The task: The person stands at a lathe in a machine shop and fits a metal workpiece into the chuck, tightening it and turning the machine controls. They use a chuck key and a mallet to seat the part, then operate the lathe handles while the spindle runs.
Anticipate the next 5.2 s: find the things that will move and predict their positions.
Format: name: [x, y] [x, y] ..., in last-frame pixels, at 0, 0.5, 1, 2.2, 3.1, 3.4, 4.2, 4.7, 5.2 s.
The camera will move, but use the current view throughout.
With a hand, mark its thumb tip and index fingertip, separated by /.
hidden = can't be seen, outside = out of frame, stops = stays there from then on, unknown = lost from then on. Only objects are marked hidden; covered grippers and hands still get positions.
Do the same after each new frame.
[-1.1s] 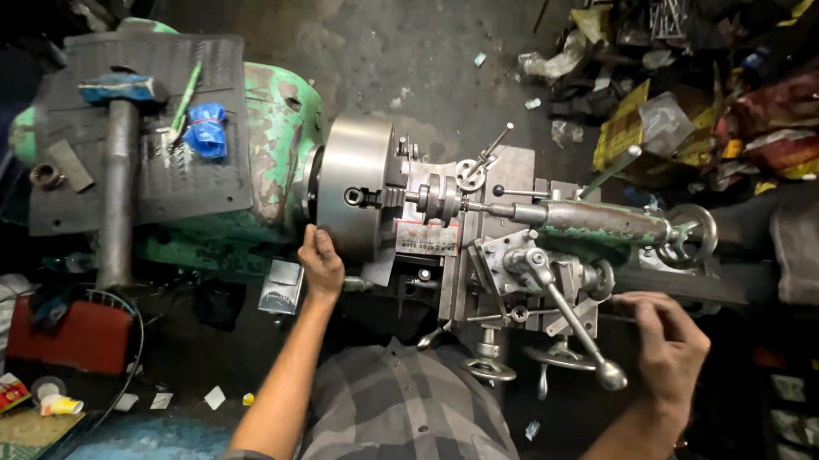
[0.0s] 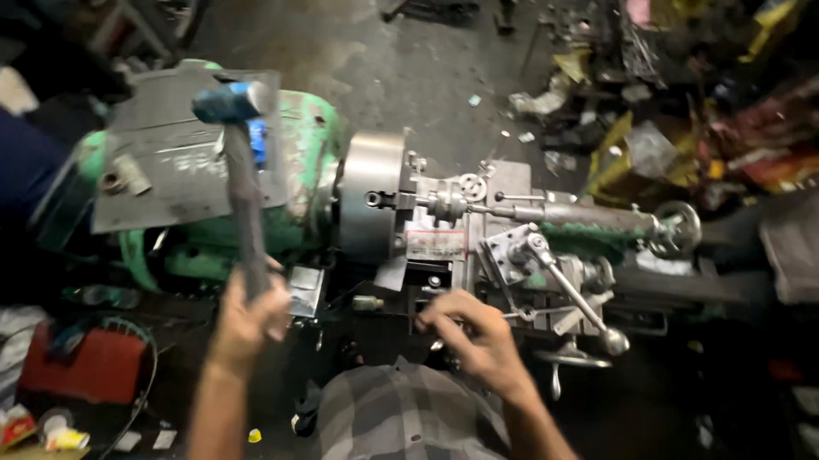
blue-headed hammer: [243, 185] [505, 253] [654, 248] [188, 178] [169, 185] stops
left hand: [285, 294]/[274, 269] [407, 214]/[386, 179] [401, 190]/[392, 153] [215, 223]/[187, 202] [307, 283]/[290, 277] [299, 282]/[280, 277] [319, 299]/[283, 280] [327, 301]/[288, 278] [327, 299]/[292, 282]
right hand: [438, 321]/[432, 314] [494, 243]/[500, 232] [639, 240]/[690, 234] unknown

